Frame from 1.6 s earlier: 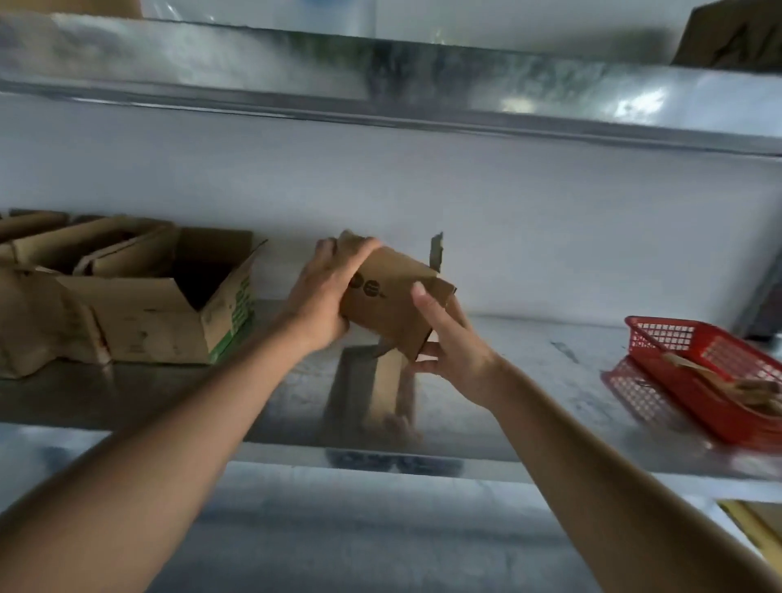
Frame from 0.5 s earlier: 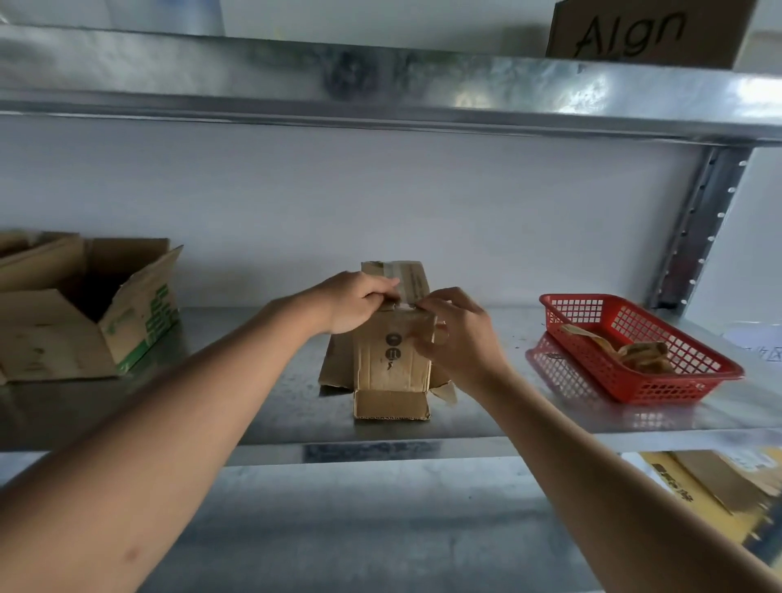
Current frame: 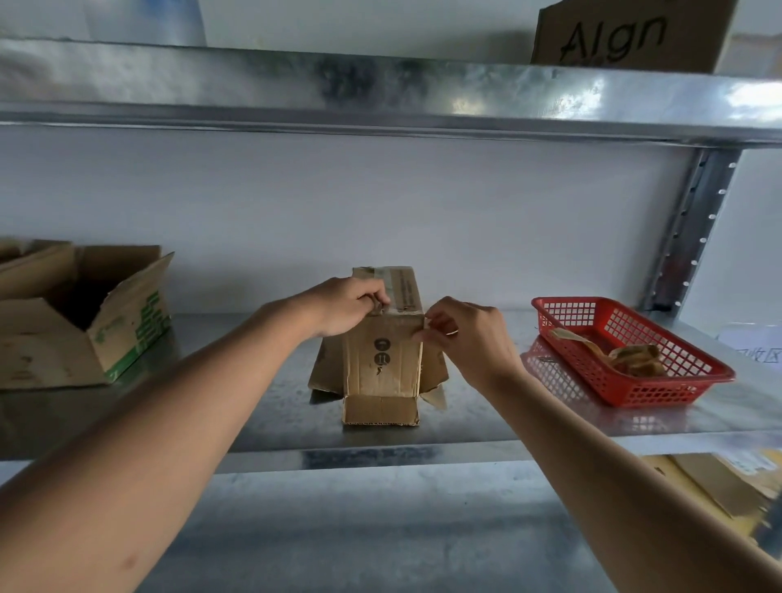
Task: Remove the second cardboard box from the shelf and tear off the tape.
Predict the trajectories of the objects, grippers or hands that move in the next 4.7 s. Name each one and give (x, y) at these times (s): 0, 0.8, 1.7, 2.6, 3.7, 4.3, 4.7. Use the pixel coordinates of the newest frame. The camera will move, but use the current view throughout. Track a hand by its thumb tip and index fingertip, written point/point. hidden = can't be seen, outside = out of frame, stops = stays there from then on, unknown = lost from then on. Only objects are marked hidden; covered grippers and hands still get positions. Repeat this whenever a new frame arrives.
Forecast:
small cardboard box with shipping label: (382, 342) (397, 343) (388, 359) (381, 344) (381, 344) (407, 340) (464, 340)
strip of clear tape: hidden (425, 309) (432, 320) (435, 297) (426, 310) (472, 291) (569, 296)
left hand: (372, 298)/(390, 308) (414, 336)/(419, 295) (413, 309)/(431, 305) (420, 294)/(423, 285) (411, 292)/(420, 284) (451, 288)/(449, 283) (510, 290)/(498, 284)
right hand: (417, 334)/(427, 317) (459, 306)/(451, 305) (444, 315)/(444, 300) (440, 295)/(448, 295) (428, 326)/(427, 322) (475, 289)/(482, 293) (574, 285)/(576, 298)

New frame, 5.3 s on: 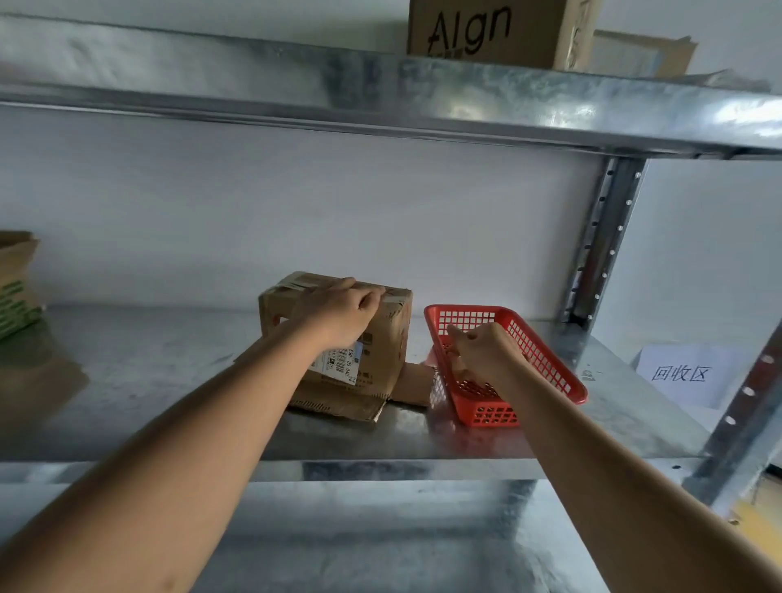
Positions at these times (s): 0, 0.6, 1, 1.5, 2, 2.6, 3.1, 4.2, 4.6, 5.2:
small cardboard box with shipping label: (338, 342) (336, 343) (322, 349) (279, 362) (293, 355) (296, 354) (296, 360) (299, 348) stops
small scrap of clear tape: hidden hidden hidden hidden (307, 323) (313, 326) (318, 325) (344, 315) (321, 323) (361, 306)
left hand: (375, 287)/(379, 284) (376, 293)/(381, 286) (359, 294)/(364, 292) (287, 308)/(303, 305) (303, 300)/(320, 296) (302, 298)/(321, 298) (294, 297)/(315, 298) (319, 301)/(349, 312) (316, 303)/(348, 307) (325, 298)/(350, 302)
right hand: (450, 327)/(457, 362) (452, 330)/(450, 329) (379, 317)/(372, 302) (313, 305)/(315, 306) (323, 354)/(325, 325) (343, 324)/(330, 330) (347, 309)/(346, 310) (352, 313)/(348, 315) (323, 329)/(325, 321) (375, 298)/(391, 275)

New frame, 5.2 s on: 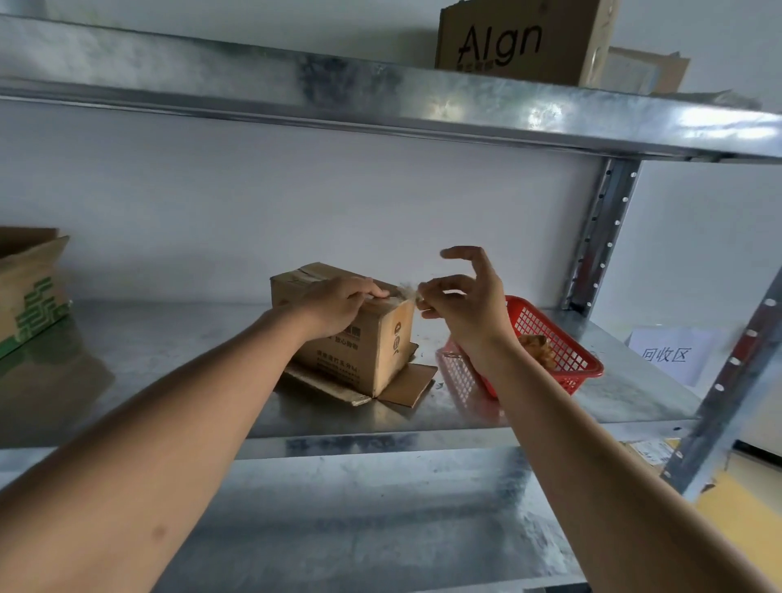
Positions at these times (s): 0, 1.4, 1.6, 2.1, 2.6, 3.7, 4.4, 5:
small cardboard box with shipping label: (346, 333) (390, 321) (391, 321) (387, 322) (381, 329) stops
small scrap of clear tape: (412, 293) (481, 329) (480, 327) hidden hidden hidden hidden hidden
left hand: (368, 288)/(389, 292) (439, 296)/(431, 288) (441, 296)/(432, 288) (436, 297)/(430, 285) (411, 296)/(420, 301) (401, 295)/(419, 292) stops
right hand: (425, 286)/(438, 265) (486, 326)/(487, 319) (486, 316)/(489, 311) (439, 300)/(443, 285) (438, 302)/(435, 294) (446, 304)/(445, 299) (436, 303)/(436, 307) (428, 301)/(434, 299)

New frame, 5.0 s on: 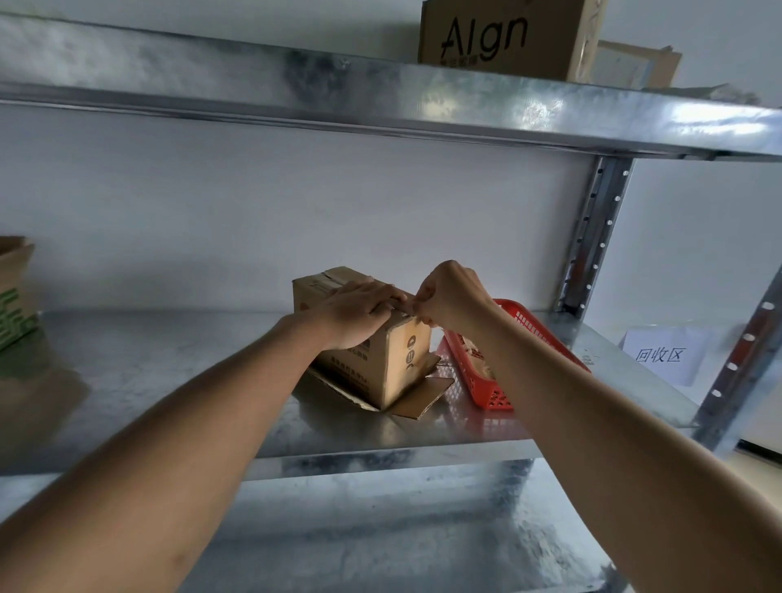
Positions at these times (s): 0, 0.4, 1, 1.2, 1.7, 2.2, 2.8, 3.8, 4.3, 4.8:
small cardboard box with shipping label: (365, 340) (368, 340) (370, 340) (371, 339) (362, 350) (340, 352) (340, 359) (316, 353) (314, 352) (313, 347)
crumpled strip of packing tape: (408, 307) (405, 306) (406, 307) (409, 303) (389, 302) (389, 286) (403, 294) (360, 297) (355, 297) (399, 295)
left hand: (387, 301)/(403, 299) (387, 302)/(405, 303) (392, 300)/(407, 292) (402, 305)/(408, 304) (367, 316)/(373, 283) (365, 316)/(334, 314) (341, 343)/(348, 295) (359, 349)/(359, 301) (364, 345)/(356, 302) (385, 337)/(349, 305)
right hand: (413, 310)/(420, 307) (418, 301)/(427, 311) (401, 299)/(404, 273) (410, 296)/(405, 291) (411, 307)/(405, 310) (403, 286)/(397, 294) (421, 284)/(432, 282) (364, 290)/(359, 291) (364, 288)/(358, 296) (411, 292)/(409, 289)

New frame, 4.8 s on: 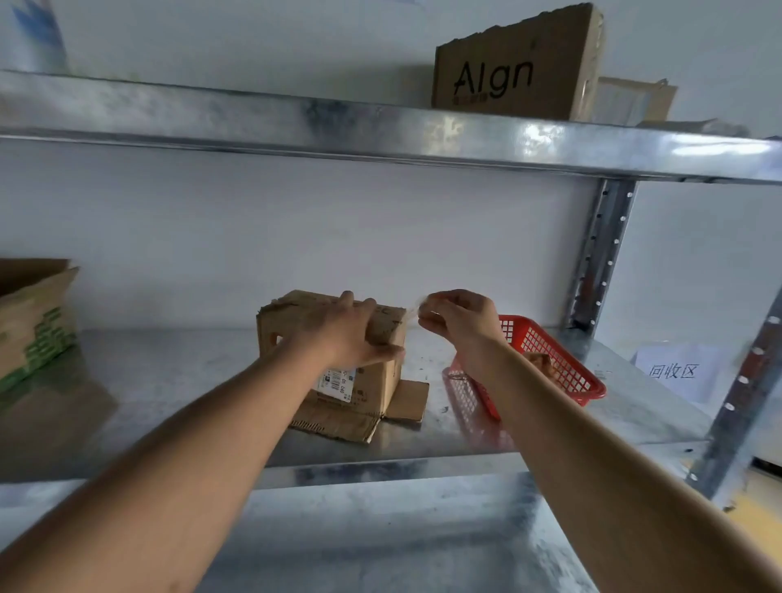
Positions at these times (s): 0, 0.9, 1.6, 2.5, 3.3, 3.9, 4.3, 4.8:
small cardboard box with shipping label: (336, 361) (339, 357) (338, 356) (338, 356) (338, 353) (383, 358) stops
crumpled strip of packing tape: (417, 312) (415, 345) (407, 310) (394, 329) (415, 363) (484, 358) (487, 367) (492, 360)
left hand: (405, 351)/(369, 321) (400, 345)/(370, 324) (400, 349)/(370, 321) (398, 350)/(369, 317) (406, 336)/(371, 316) (461, 337)/(422, 302) stops
right hand: (428, 308)/(426, 305) (432, 356)/(419, 355) (426, 295)/(410, 299) (396, 329)/(400, 331) (410, 363)/(420, 359) (499, 361)/(499, 360) (477, 346)/(476, 337) (485, 329)/(482, 321)

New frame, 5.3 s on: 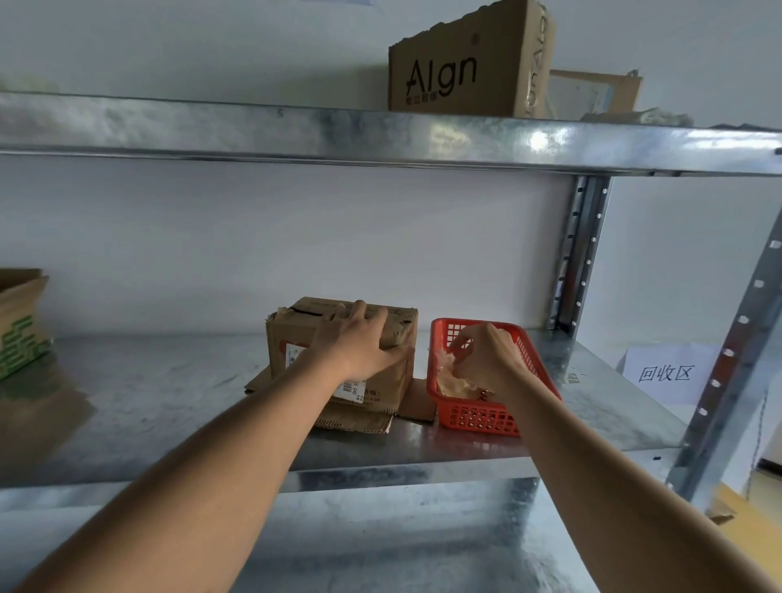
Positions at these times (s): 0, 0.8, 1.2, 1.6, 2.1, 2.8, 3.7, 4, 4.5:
small cardboard box with shipping label: (342, 362) (344, 361) (326, 377) (290, 370) (267, 345) (275, 331) (266, 332) (270, 340) (282, 372)
left hand: (413, 348)/(382, 311) (416, 355)/(382, 319) (356, 370)/(352, 322) (307, 305)/(279, 313) (253, 335)/(247, 273) (189, 287)/(198, 265) (237, 303)/(160, 278) (241, 302)/(163, 269) (227, 332)/(202, 301)
right hand: (465, 374)/(451, 356) (433, 327)/(431, 314) (365, 350)/(371, 318) (332, 350)/(348, 305) (290, 335)/(315, 323) (364, 300)/(351, 290) (374, 267)/(386, 261) (319, 333)/(361, 275) (351, 368)/(389, 314)

